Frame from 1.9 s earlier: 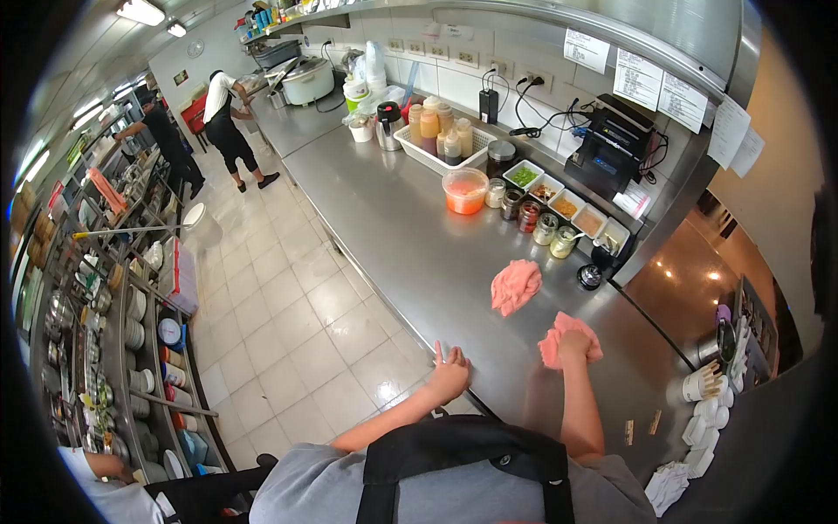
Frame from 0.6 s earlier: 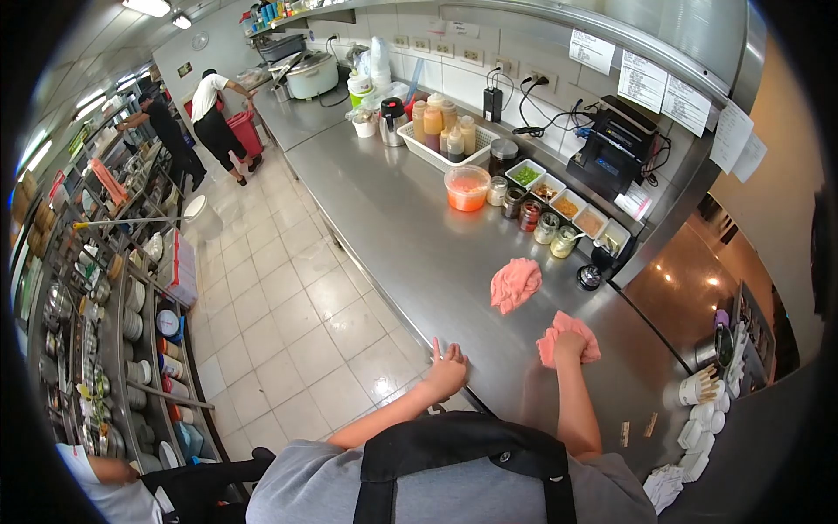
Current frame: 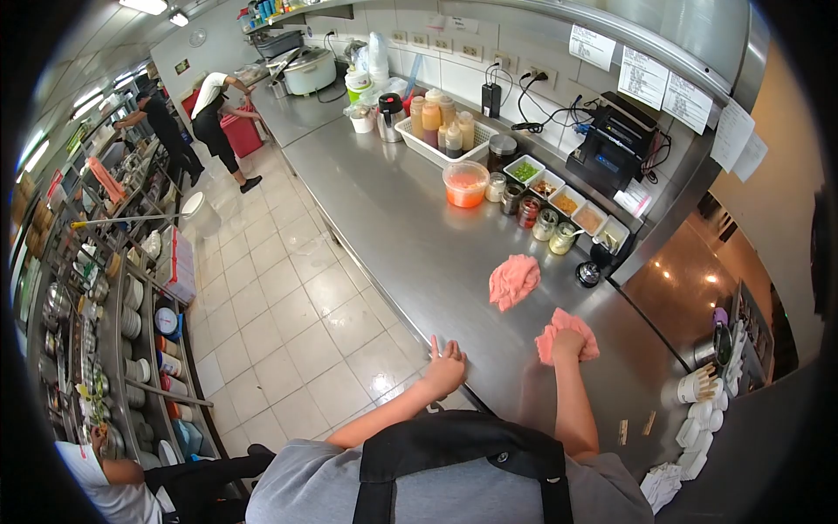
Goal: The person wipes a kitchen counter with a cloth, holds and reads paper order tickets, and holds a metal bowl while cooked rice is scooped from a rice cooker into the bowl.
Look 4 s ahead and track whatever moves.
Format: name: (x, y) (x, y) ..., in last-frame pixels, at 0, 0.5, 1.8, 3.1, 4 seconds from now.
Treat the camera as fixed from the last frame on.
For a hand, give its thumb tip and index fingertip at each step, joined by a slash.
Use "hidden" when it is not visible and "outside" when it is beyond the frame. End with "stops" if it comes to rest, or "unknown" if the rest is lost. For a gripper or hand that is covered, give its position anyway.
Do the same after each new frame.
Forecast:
pink cleaning cloth: (567, 335) (567, 336) (567, 337) (517, 358) (495, 360)
left hand: (461, 378)/(459, 353) (461, 378)/(459, 353) (462, 367)/(458, 360) (462, 374)/(459, 352) (467, 355)/(470, 329)
right hand: (555, 335)/(558, 334) (546, 336)/(539, 336) (554, 337)/(556, 340) (519, 355)/(525, 352) (500, 364)/(499, 351)

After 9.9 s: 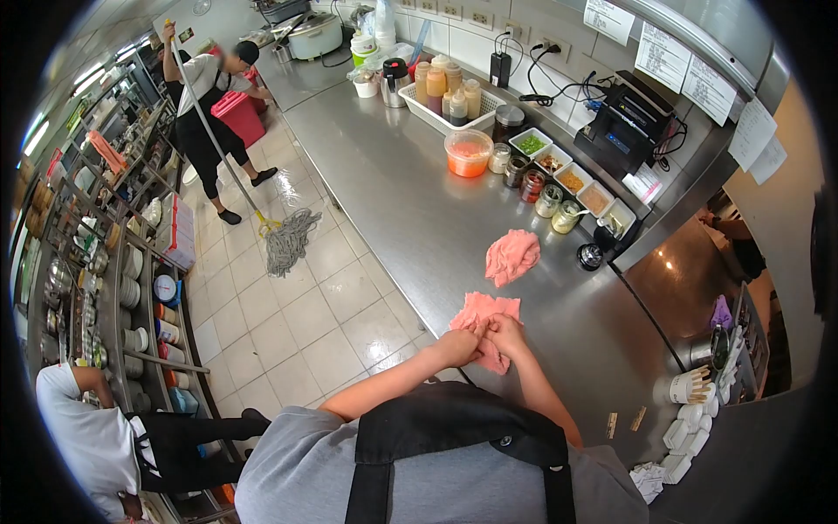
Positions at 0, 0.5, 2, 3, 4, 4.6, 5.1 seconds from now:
pink cleaning cloth: (486, 327) (486, 328) (485, 328) (486, 328) (486, 329) (487, 327) (471, 308)
left hand: (477, 356)/(483, 321) (477, 354)/(482, 321) (476, 354)/(482, 319) (476, 355)/(480, 319) (476, 355)/(479, 321) (474, 351)/(477, 316) (388, 352)/(390, 333)
right hand: (483, 331)/(489, 326) (482, 331)/(490, 325) (480, 331)/(489, 327) (480, 330)/(489, 326) (481, 331)/(489, 326) (480, 329)/(487, 324) (460, 313)/(468, 304)

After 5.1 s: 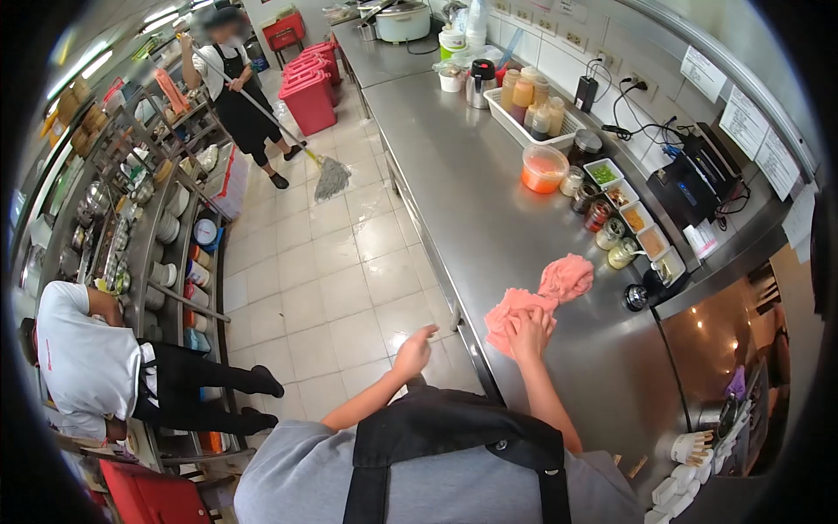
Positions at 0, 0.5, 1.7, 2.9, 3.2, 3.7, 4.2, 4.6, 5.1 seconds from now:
pink cleaning cloth: (519, 321) (522, 292) (489, 235) (478, 280) (486, 307) (493, 339) (492, 339) (492, 334) (525, 341)
left hand: (427, 345)/(435, 327) (355, 371)/(358, 366) (328, 392)/(328, 389) (341, 372)/(344, 367) (351, 385)/(353, 378) (373, 403)/(375, 396) (368, 425)/(368, 417) (375, 419)/(375, 412) (381, 397)/(382, 391)
right hand: (507, 324)/(517, 317) (500, 297)/(511, 275) (459, 235)/(467, 219) (449, 298)/(449, 277) (461, 328)/(457, 308) (481, 363)/(469, 349) (481, 362)/(469, 350) (474, 364)/(473, 344) (531, 336)/(533, 325)

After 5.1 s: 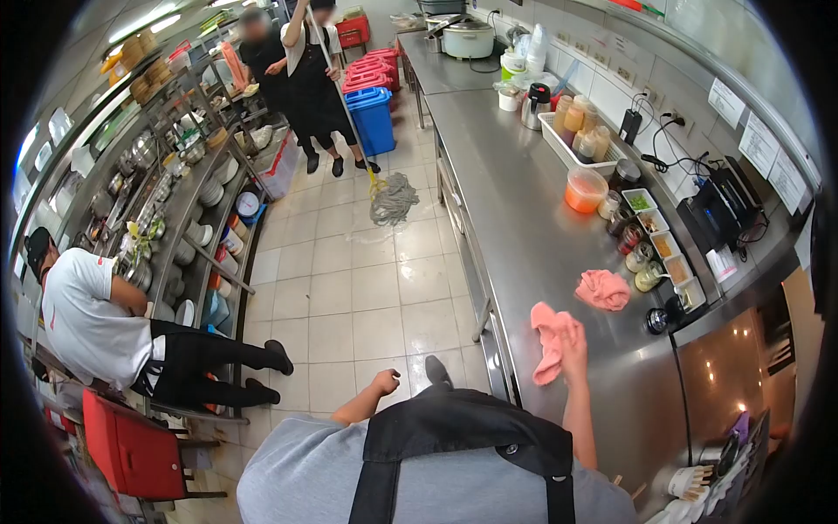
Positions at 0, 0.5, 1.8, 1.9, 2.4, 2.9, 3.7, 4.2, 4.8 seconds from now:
pink cleaning cloth: (550, 342) (566, 337) (570, 337) (579, 328) stops
white plastic rice paddle: hidden hidden hidden hidden hidden (685, 292) (625, 280) (606, 287) (617, 297)
square white plate of fried rice: hidden hidden (300, 135) (300, 135) (300, 135) (300, 135) (571, 214) (576, 262) (576, 279)
left hand: (397, 382)/(399, 377) (394, 402)/(395, 396) (415, 382)/(417, 377) (419, 378)/(422, 372) (390, 394)/(393, 389) (418, 339)/(423, 334) (532, 238)/(537, 241) (518, 298)/(523, 294) (518, 306)/(522, 299)
right hand: (558, 330)/(561, 322) (543, 348)/(562, 328) (552, 351)/(559, 335) (559, 341)/(567, 326) (686, 291)/(685, 294) (691, 287)/(688, 289) (605, 305)/(612, 292) (604, 310)/(599, 308) (617, 320)/(619, 308)

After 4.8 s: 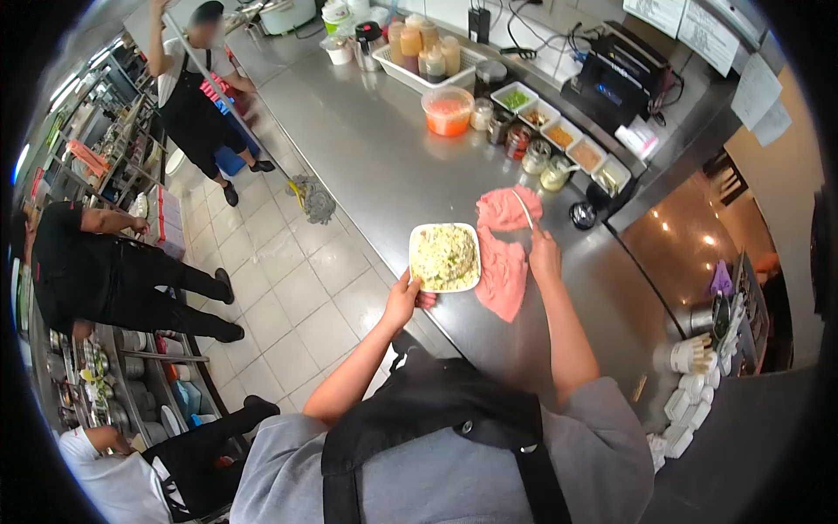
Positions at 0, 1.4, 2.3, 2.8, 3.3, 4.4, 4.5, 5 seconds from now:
white plastic rice paddle: (526, 214) (454, 245) (459, 232) (465, 232) (453, 228) (450, 249) (465, 233) (472, 244)
left hand: (418, 275)/(420, 263) (417, 277)/(416, 263) (417, 278)/(415, 263) (417, 277)/(417, 265) (416, 278)/(414, 263) (414, 277)/(414, 263) (416, 277)/(415, 264) (405, 252)/(401, 247)
right hand: (536, 238)/(534, 224) (485, 256)/(475, 248) (482, 240)/(473, 232) (491, 242)/(481, 235) (476, 232)/(464, 223) (478, 255)/(464, 242) (493, 249)/(482, 234) (491, 262)/(485, 246)

